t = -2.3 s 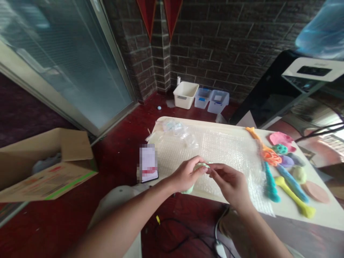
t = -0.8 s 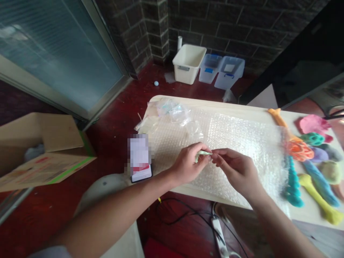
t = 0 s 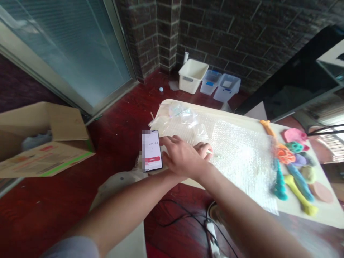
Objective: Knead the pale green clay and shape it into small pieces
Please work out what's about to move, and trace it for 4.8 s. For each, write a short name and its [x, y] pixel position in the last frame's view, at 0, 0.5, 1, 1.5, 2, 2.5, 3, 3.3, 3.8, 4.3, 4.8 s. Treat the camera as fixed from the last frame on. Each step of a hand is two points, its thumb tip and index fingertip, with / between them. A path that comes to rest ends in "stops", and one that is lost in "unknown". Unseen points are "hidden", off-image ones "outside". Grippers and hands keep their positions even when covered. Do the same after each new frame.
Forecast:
left hand: [219, 159]/[220, 154] [210, 156]/[214, 153] [221, 152]/[218, 153] [226, 155]/[222, 161] [226, 159]/[222, 159] [224, 160]/[222, 160] [224, 160]/[221, 157] [221, 161]/[218, 160] stops
right hand: [168, 152]/[164, 148] [168, 147]/[162, 138] [222, 164]/[218, 158] [223, 163]/[219, 159] [223, 162]/[221, 161] [224, 159]/[223, 160] [227, 158]/[221, 159] [225, 161]/[221, 160] [222, 163]/[222, 164] stops

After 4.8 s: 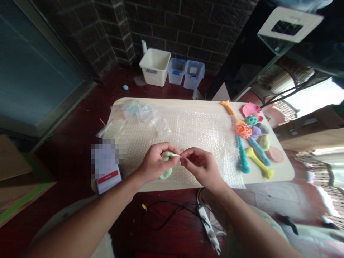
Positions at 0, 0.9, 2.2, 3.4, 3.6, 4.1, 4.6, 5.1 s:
pale green clay lump: [167, 167] [171, 163] [168, 164] [167, 162] [160, 148] stops
left hand: [180, 158]/[179, 156] [185, 162]/[183, 158] [182, 162]/[180, 159] [173, 148]/[176, 145] [182, 155]/[184, 157] [180, 152]/[183, 154] [175, 154]/[178, 157] [181, 162]/[181, 166]
right hand: [180, 160]/[180, 160] [182, 161]/[184, 160] [183, 160]/[185, 160] [212, 143]/[210, 143] [211, 143]/[208, 149] [203, 143]/[199, 145] [192, 145]/[194, 143] [196, 138]/[194, 140]

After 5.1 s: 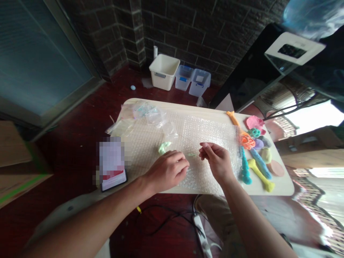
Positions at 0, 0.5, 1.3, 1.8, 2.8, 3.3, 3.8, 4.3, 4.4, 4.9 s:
small beaded green clay strip: [192, 155] [192, 155] [195, 155] [189, 155] [190, 155] [186, 152] [185, 152] stops
left hand: [187, 167]/[186, 170] [186, 160]/[188, 162] [194, 156]/[195, 156] [188, 155]/[189, 156] [188, 155]/[190, 156] [188, 154]/[190, 152] [187, 155]/[187, 153] [184, 155]/[186, 155] stops
right hand: [203, 144]/[200, 146] [209, 146]/[206, 148] [210, 151]/[207, 148] [204, 154]/[203, 153] [204, 154]/[203, 153] [200, 150]/[197, 156] [193, 149]/[192, 155] [190, 151]/[190, 149] [191, 152]/[190, 149] [192, 150]/[191, 154]

